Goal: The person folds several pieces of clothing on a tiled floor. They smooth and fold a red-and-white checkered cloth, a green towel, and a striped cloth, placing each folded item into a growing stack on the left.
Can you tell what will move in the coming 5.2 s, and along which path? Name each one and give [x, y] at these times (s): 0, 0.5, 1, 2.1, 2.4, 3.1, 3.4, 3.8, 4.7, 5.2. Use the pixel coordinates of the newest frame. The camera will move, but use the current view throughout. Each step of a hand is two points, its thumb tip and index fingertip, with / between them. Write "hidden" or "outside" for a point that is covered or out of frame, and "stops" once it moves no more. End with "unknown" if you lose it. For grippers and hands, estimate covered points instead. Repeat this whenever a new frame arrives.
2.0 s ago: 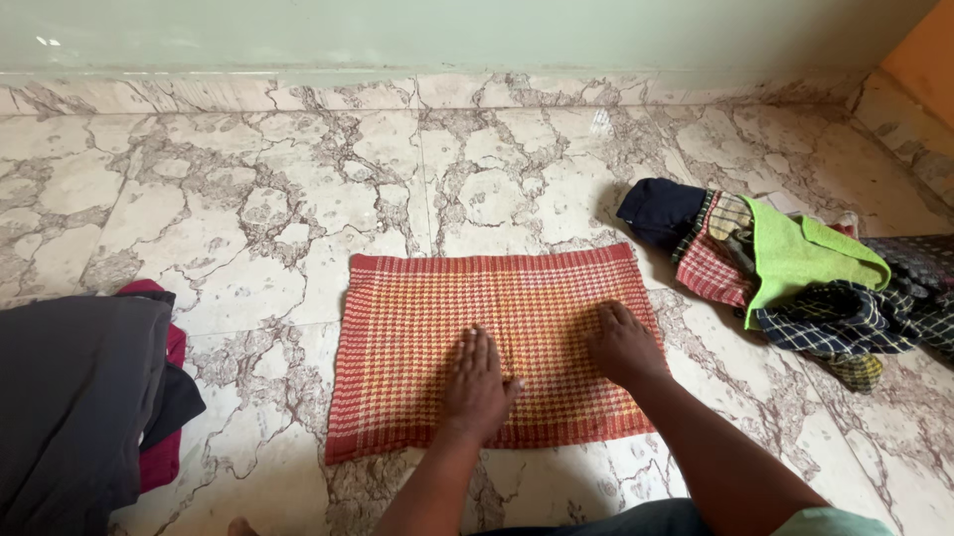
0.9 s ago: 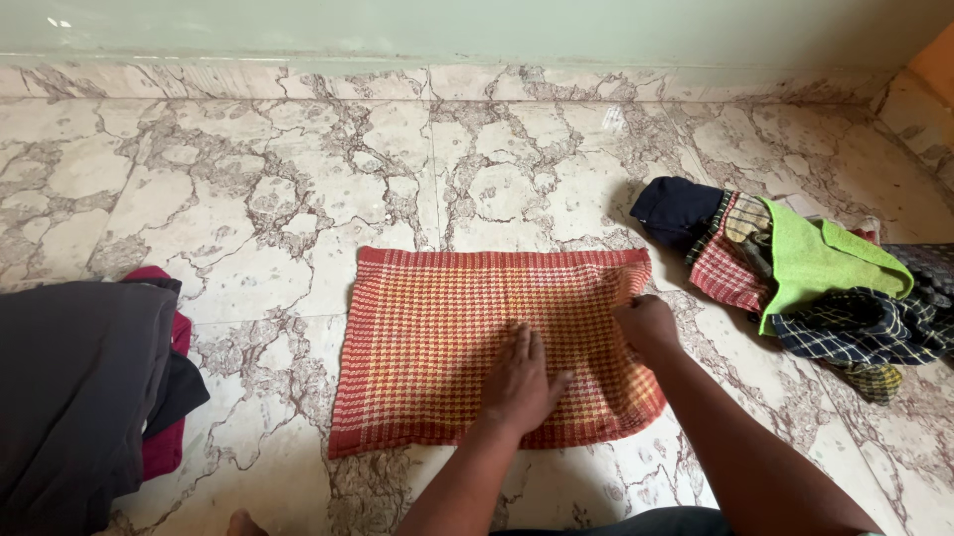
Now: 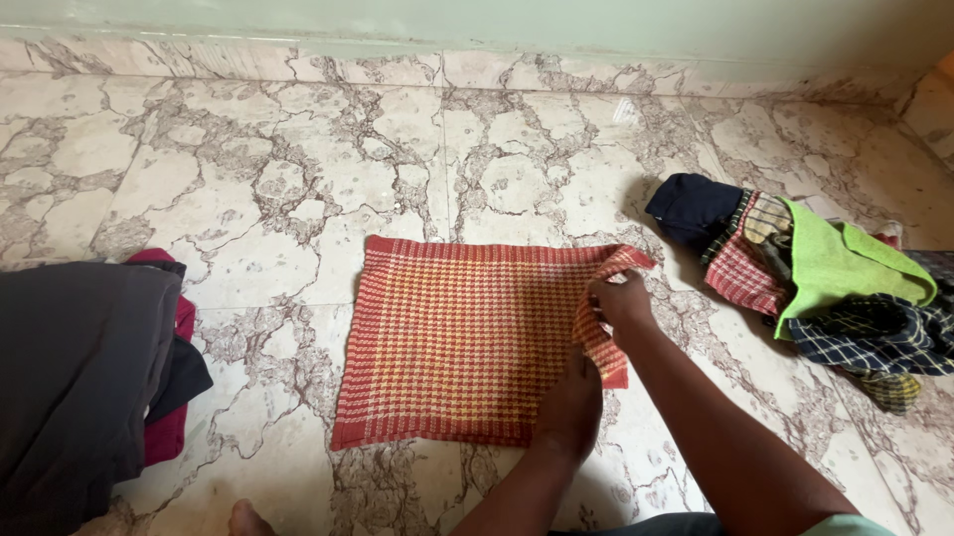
red-and-white checkered cloth: [489, 339] [481, 338] [461, 333] [432, 332] [432, 334] [429, 337] [427, 343] [423, 340] stops
left hand: [582, 391]/[582, 376] [583, 397]/[581, 398] [531, 370]/[533, 358] [385, 365]/[394, 375] [366, 359]/[369, 376] [351, 407]/[341, 421] [360, 375]/[330, 393] [334, 391]/[333, 398] [395, 358]/[379, 337] [401, 360]/[371, 330]
right hand: [591, 286]/[607, 277] [603, 262]/[605, 257] [550, 240]/[555, 225] [381, 275]/[383, 270] [375, 294]/[374, 290] [368, 333]/[378, 295] [369, 335]/[381, 305] [375, 427]/[381, 378] [398, 409]/[398, 362] [441, 376]/[444, 333]

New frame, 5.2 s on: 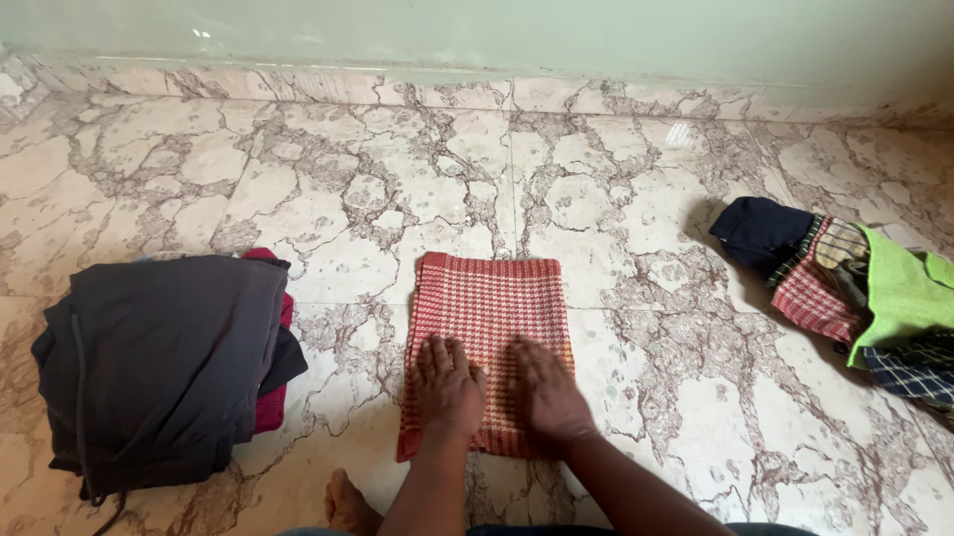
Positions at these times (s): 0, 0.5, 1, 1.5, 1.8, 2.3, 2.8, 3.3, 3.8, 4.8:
red-and-white checkered cloth: [489, 351] [489, 351] [489, 351] [492, 346] [509, 335] [522, 323] [528, 332] stops
left hand: [476, 362]/[448, 333] [482, 358]/[441, 332] [491, 352]/[441, 331] [499, 347]/[452, 321] [514, 336]/[469, 311] [520, 307]/[499, 282] [516, 352]/[490, 315] [521, 389]/[479, 353] [526, 389]/[483, 350] [523, 323]/[483, 294]
right hand: [514, 380]/[517, 340] [535, 342]/[547, 311] [532, 312]/[541, 286] [542, 309]/[544, 278] [560, 293]/[562, 265] [525, 308]/[534, 276] [526, 327]/[542, 297] [546, 347]/[564, 315] [562, 347]/[581, 316] [544, 284]/[557, 259]

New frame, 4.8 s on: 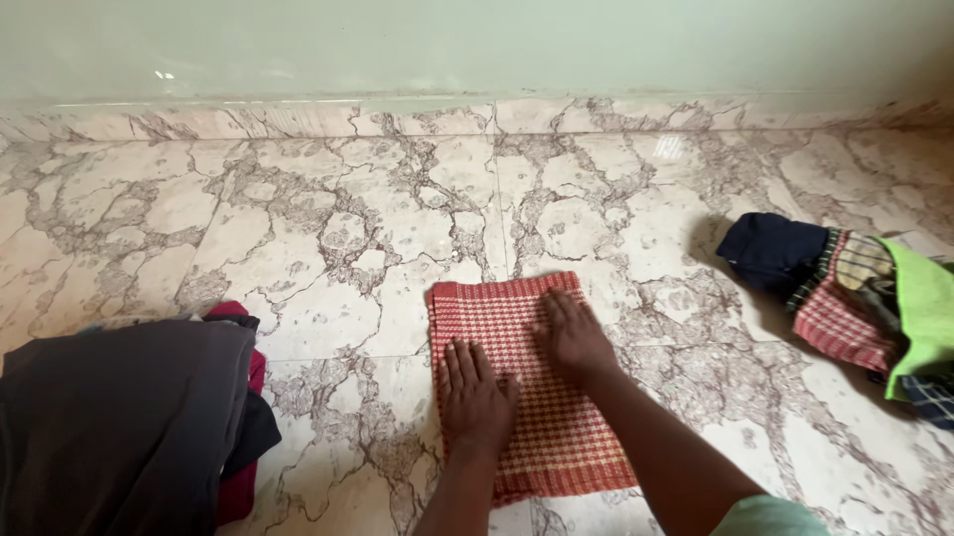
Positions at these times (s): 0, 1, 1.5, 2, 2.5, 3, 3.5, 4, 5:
red-and-white checkered cloth: [525, 381] [525, 381] [525, 381] [521, 385] [516, 382] [524, 388] [512, 382] [504, 368] [500, 368]
left hand: [514, 370]/[469, 339] [509, 443]/[451, 416] [497, 451]/[461, 410] [450, 510]/[486, 441] [463, 447]/[469, 460] [486, 498]/[486, 503] [460, 405]/[451, 413] [426, 346]/[418, 342] [490, 365]/[458, 329]
right hand: [535, 324]/[548, 294] [572, 387]/[589, 352] [587, 417]/[616, 393] [593, 454]/[581, 403] [621, 445]/[628, 428] [645, 450]/[658, 449] [605, 331]/[603, 331] [561, 304]/[560, 301] [520, 335]/[527, 304]

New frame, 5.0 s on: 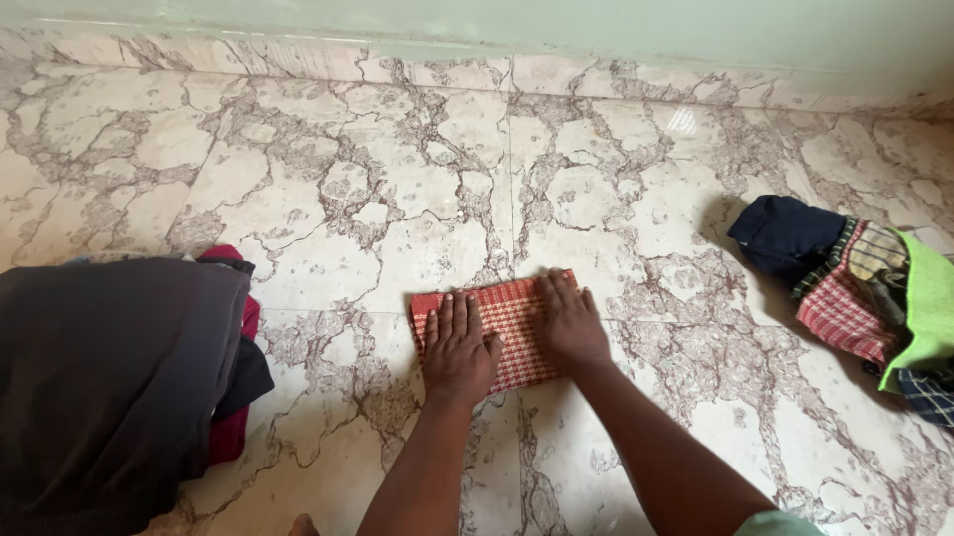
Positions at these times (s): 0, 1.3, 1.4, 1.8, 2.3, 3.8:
left hand: [497, 333]/[467, 294] [478, 307]/[471, 300] [480, 309]/[468, 299] [475, 311]/[459, 303] [469, 306]/[454, 304] [515, 342]/[472, 303]
right hand: [530, 305]/[539, 274] [549, 314]/[558, 279] [550, 314]/[559, 279] [528, 342]/[540, 303] [544, 327]/[552, 294] [562, 329]/[574, 294]

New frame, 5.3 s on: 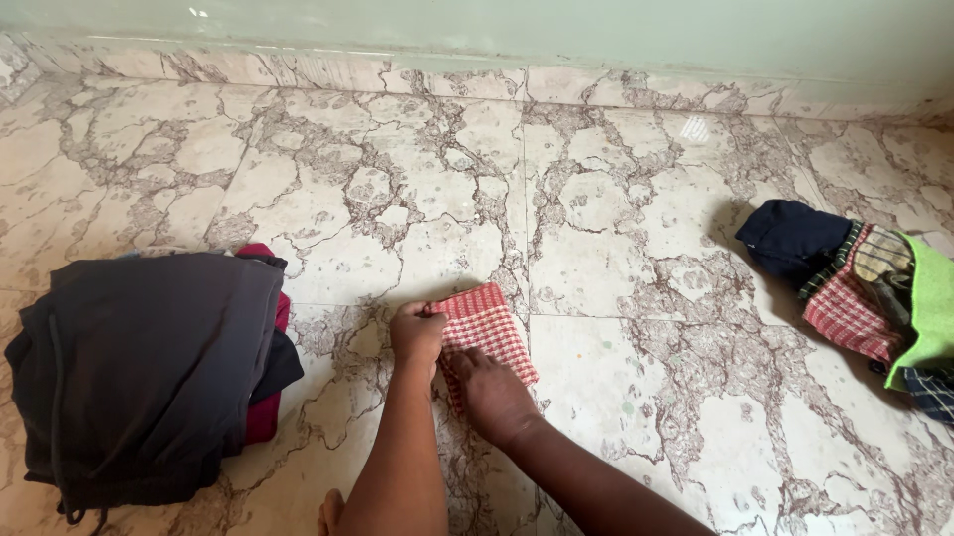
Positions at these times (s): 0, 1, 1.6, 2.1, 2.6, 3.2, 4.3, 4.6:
red-and-white checkered cloth: [480, 345] [480, 348] [482, 340] [485, 346] [484, 354] [486, 368] [135, 336] [147, 334]
left hand: [444, 315]/[434, 306] [514, 326]/[515, 317] [501, 323]/[499, 313] [484, 342]/[472, 299] [479, 319]/[463, 299] [462, 333]/[459, 307] [51, 340]/[33, 338] [154, 341]/[116, 309]
right hand: [475, 382]/[458, 348] [484, 398]/[492, 356] [489, 387]/[501, 341] [502, 374]/[505, 335] [519, 364]/[534, 328] [537, 362]/[544, 360] [171, 303]/[179, 266] [168, 370]/[171, 323]

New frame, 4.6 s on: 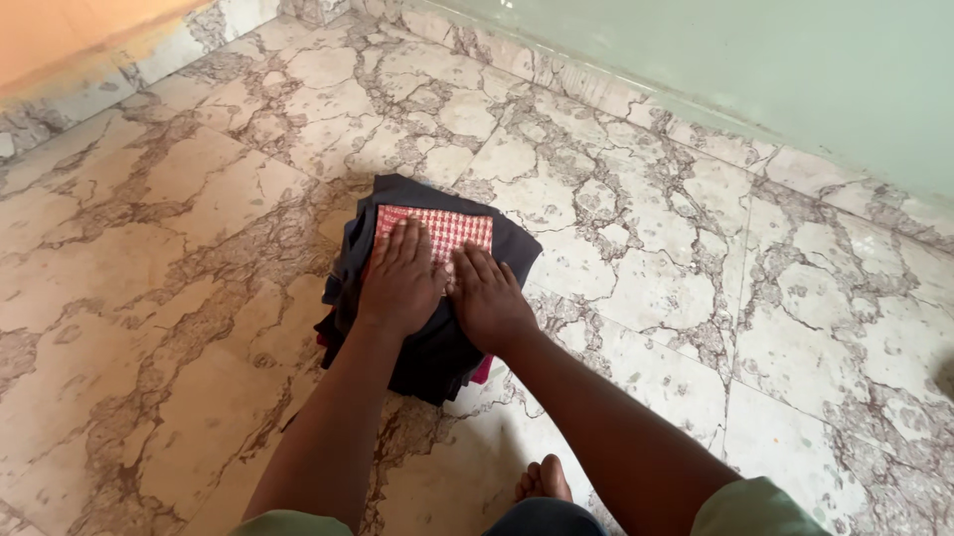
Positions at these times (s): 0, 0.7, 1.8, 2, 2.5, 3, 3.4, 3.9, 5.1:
lime green towel: outside outside outside outside outside outside outside outside [918, 341]
left hand: [443, 259]/[420, 221] [445, 266]/[413, 229] [875, 381]/[847, 319] [907, 387]/[873, 325] outside/[937, 343] unknown
right hand: [450, 287]/[459, 250] [496, 311]/[514, 271] outside outside outside outside outside outside outside

